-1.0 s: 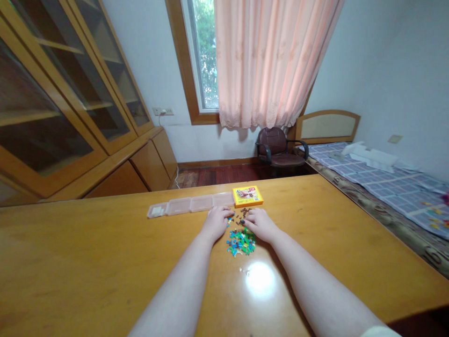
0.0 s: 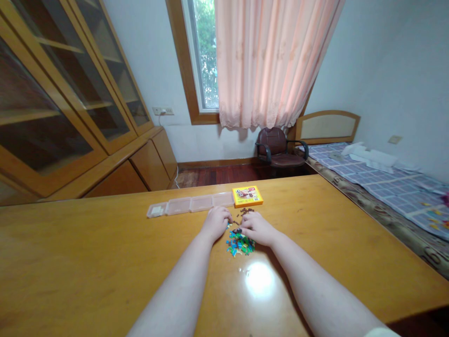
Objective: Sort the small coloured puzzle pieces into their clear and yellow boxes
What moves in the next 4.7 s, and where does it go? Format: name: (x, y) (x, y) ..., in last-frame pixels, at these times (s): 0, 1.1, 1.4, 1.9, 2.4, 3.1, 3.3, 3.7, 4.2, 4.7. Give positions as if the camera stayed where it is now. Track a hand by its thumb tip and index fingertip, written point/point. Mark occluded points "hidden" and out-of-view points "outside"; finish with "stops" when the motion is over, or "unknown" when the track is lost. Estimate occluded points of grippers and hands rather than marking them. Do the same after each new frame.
right hand: (238, 231)/(242, 235) (247, 212)/(248, 220) (253, 208)/(250, 216) (250, 210)/(248, 216) (249, 211)/(249, 218) (251, 209)/(250, 217) (248, 211)/(246, 218) (245, 217)/(244, 224) (248, 212)/(247, 221) (249, 211)/(250, 218)

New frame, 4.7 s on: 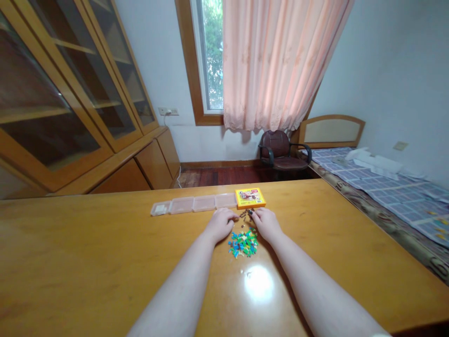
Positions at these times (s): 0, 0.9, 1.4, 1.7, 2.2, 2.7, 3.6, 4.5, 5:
left hand: (231, 222)/(240, 220) (232, 222)/(240, 220) (232, 222)/(240, 220) (231, 222)/(240, 220) (234, 226)/(244, 226) (233, 225)/(243, 219) (230, 223)/(239, 225) (219, 242)/(226, 233) (227, 250)/(237, 244)
right hand: (252, 212)/(252, 220) (250, 214)/(247, 219) (256, 209)/(254, 217) (258, 209)/(257, 221) (252, 213)/(251, 223) (249, 217)/(247, 229) (251, 215)/(249, 225) (258, 227)/(261, 235) (254, 233)/(249, 231)

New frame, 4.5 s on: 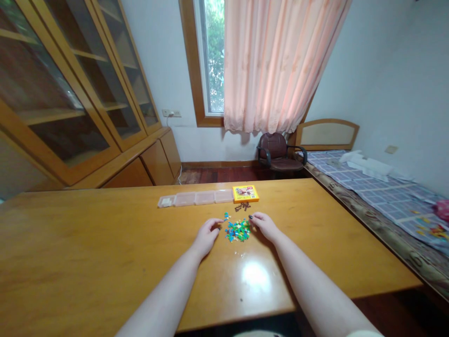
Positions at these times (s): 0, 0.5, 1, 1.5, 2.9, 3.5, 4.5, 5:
left hand: (216, 230)/(223, 222) (224, 236)/(232, 231) (228, 235)/(237, 222) (229, 236)/(237, 225) (228, 234)/(231, 221) (227, 232)/(230, 223) (221, 228)/(222, 219) (224, 231)/(228, 222)
right hand: (250, 217)/(253, 225) (247, 222)/(243, 221) (244, 229)/(238, 222) (246, 222)/(244, 220) (248, 221)/(243, 220) (244, 226)/(239, 219) (233, 237)/(228, 226) (233, 229)/(231, 217)

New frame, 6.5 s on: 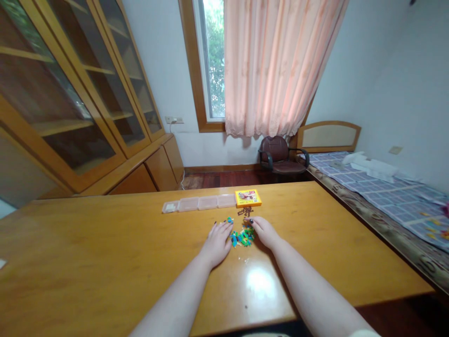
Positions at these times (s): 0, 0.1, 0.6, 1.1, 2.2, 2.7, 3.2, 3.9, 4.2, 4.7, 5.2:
left hand: (230, 239)/(235, 226) (233, 245)/(241, 231) (234, 246)/(242, 233) (232, 245)/(242, 242) (236, 236)/(238, 222) (235, 235)/(235, 222) (232, 234)/(231, 221) (242, 245)/(242, 229) (237, 241)/(236, 223) (230, 236)/(232, 225) (234, 238)/(236, 230)
right hand: (250, 222)/(245, 221) (248, 226)/(242, 224) (247, 227)/(245, 233) (248, 226)/(248, 233) (248, 225)/(243, 225) (244, 230)/(239, 222) unknown

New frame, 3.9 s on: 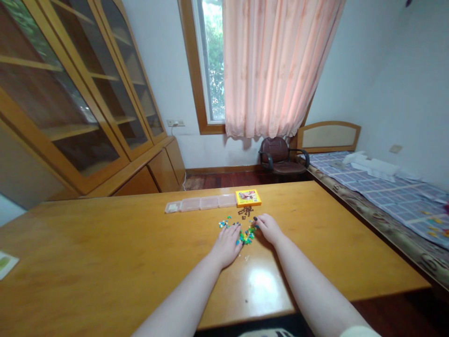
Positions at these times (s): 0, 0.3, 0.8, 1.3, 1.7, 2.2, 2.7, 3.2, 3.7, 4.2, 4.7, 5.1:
left hand: (242, 243)/(243, 227) (238, 239)/(237, 223) (231, 234)/(233, 225) (235, 236)/(237, 229) (235, 237)/(241, 235) (239, 241)/(240, 227) (238, 240)/(239, 226) (234, 235)/(236, 233) (243, 251)/(251, 240) (235, 239)/(240, 230) (239, 242)/(245, 233) (238, 239)/(241, 233)
right hand: (254, 219)/(252, 227) (251, 222)/(249, 229) (243, 232)/(239, 229) (246, 229)/(242, 223) (246, 228)/(241, 225) (249, 225)/(245, 227) (248, 225)/(244, 222) (243, 232)/(238, 228) (252, 220)/(249, 224) (252, 220)/(252, 228) (247, 225)/(249, 232) (248, 225)/(249, 233)

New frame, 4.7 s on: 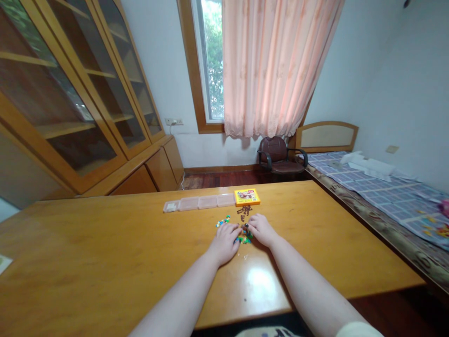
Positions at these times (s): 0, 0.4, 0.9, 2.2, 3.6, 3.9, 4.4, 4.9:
right hand: (246, 224)/(248, 232) (247, 224)/(248, 232) (246, 226)/(249, 234) (248, 222)/(250, 229) (249, 221)/(250, 228) (246, 226)/(245, 227) (250, 220)/(248, 218) (245, 227)/(243, 223)

